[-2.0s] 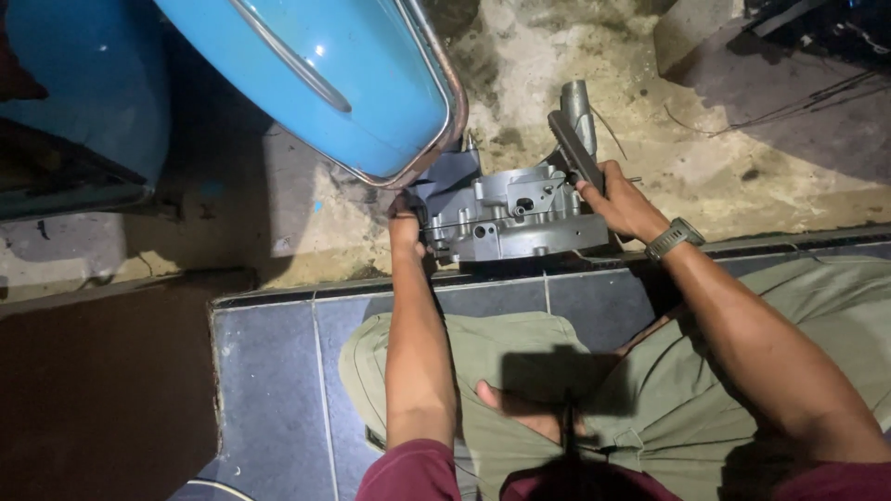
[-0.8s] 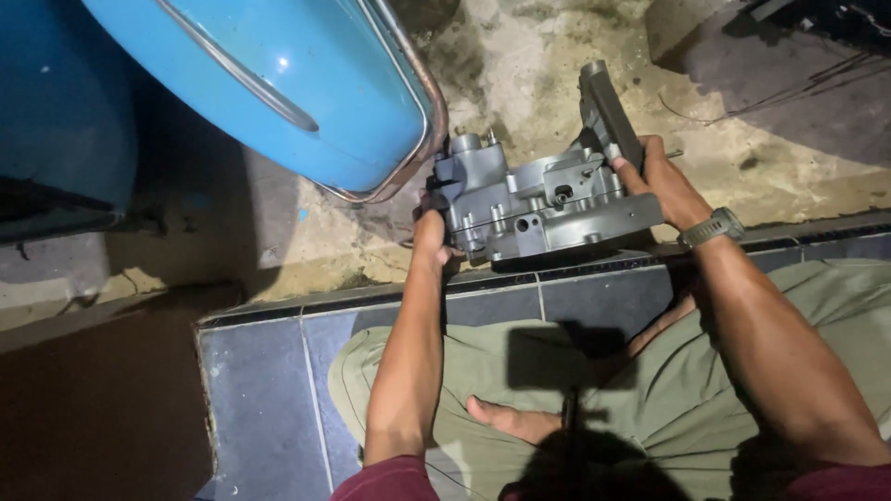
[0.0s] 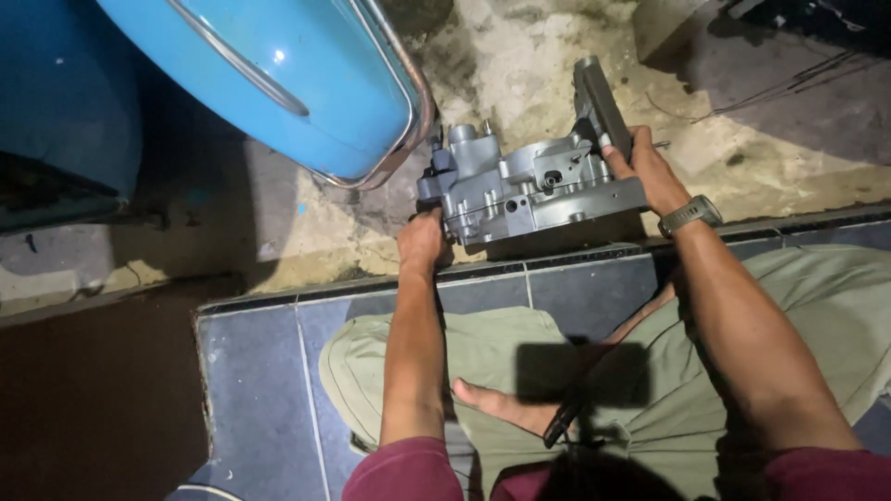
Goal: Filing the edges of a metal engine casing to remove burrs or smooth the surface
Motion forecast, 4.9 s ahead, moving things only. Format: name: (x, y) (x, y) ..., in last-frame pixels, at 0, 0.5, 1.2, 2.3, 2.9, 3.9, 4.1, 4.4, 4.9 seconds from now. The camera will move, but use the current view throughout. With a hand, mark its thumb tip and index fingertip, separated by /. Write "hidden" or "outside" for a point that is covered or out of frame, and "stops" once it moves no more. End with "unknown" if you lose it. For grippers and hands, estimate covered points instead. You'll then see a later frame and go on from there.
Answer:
silver metal engine casing: (536, 185) (530, 183) (518, 188) (517, 201) (535, 209) (544, 207) stops
flat dark metal file: (614, 122) (614, 119) (598, 171) (591, 185) (652, 176) (643, 207) (646, 203) (660, 195) (640, 210)
left hand: (435, 229)/(440, 213) (440, 241)/(435, 217) (425, 219)/(426, 212) (425, 234)/(420, 225) (523, 275)/(478, 196) (515, 265)/(504, 221) stops
right hand: (607, 150)/(624, 138) (609, 146)/(626, 135) (576, 234)/(601, 156) (581, 258)/(598, 183) (620, 215)/(655, 173) (639, 224)/(631, 189) (647, 219)/(637, 190) (651, 210)/(646, 188) (638, 222)/(622, 203)

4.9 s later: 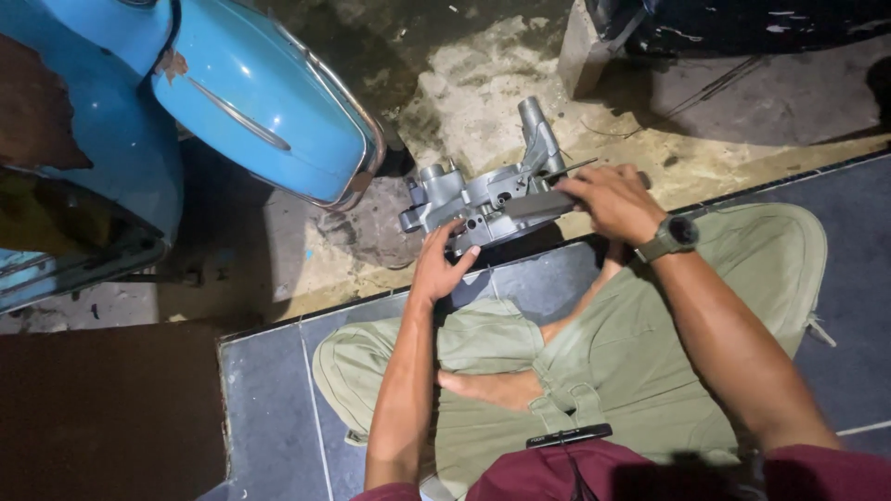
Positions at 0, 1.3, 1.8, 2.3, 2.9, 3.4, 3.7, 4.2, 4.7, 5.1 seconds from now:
flat dark metal file: (576, 196) (584, 187) (598, 182) (598, 188) (564, 197) (565, 193) (571, 196) (565, 198) stops
right hand: (576, 206)/(561, 193) (579, 203)/(560, 183) (585, 196)/(573, 182) (588, 199)/(577, 189) (557, 210)/(543, 201) (558, 207)/(545, 198) (565, 209)/(553, 200) (556, 211)/(545, 202) stops

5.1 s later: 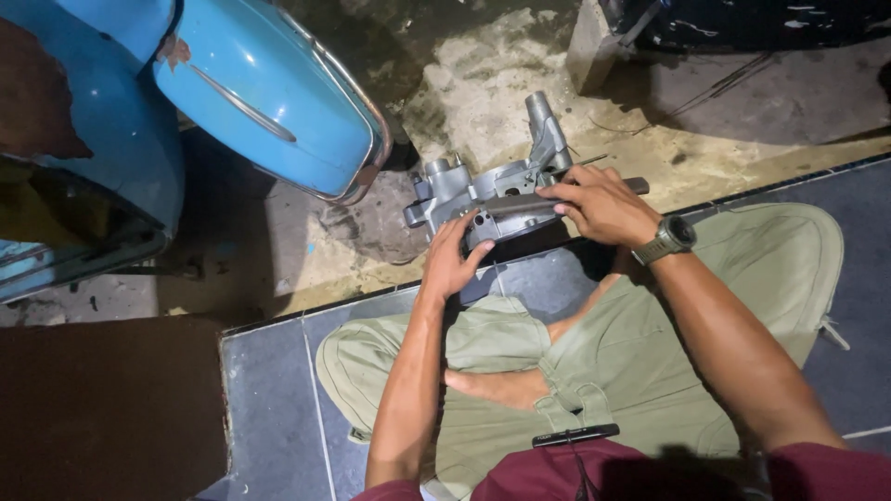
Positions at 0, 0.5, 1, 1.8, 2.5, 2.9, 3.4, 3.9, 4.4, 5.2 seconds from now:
flat dark metal file: (565, 198) (566, 195) (586, 186) (574, 190) (605, 186) (591, 186) (601, 187) (605, 186) (599, 189) (593, 190)
left hand: (492, 246)/(479, 210) (493, 246)/(478, 209) (495, 247)/(479, 209) (496, 247)/(480, 210) (496, 249)/(481, 213) (498, 249)/(482, 214) (497, 248)/(482, 213) (497, 250)/(484, 213) (493, 246)/(479, 213) (480, 265)/(447, 205)
right hand: (560, 211)/(546, 200) (558, 207)/(542, 199) (584, 195)/(555, 191) (572, 199)/(541, 198) (604, 194)/(574, 189) (588, 199)/(556, 193) (601, 196)/(571, 188) (602, 195)/(575, 187) (589, 199)/(570, 188) (579, 199)/(566, 176)

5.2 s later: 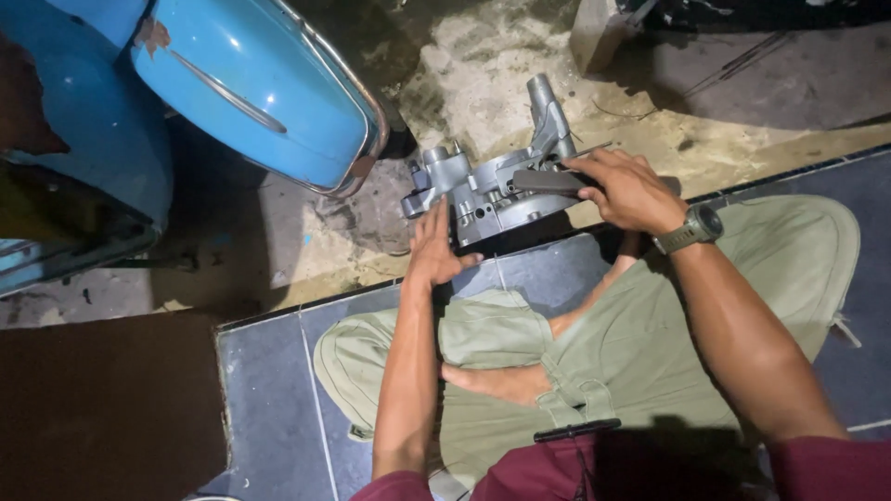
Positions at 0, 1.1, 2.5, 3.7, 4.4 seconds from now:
silver metal engine casing: (501, 189) (487, 171) (499, 185) (493, 177) (495, 175)
flat dark metal file: (596, 182) (542, 144) (578, 136) (580, 169) (589, 165)
left hand: (479, 260)/(445, 198) (502, 222)/(472, 152) (498, 177)/(478, 168) (448, 163)/(454, 177) (436, 159)/(439, 178)
right hand: (581, 192)/(567, 168) (533, 155)/(531, 129) (566, 141)/(571, 116) (566, 177)/(558, 157) (577, 173)/(571, 149)

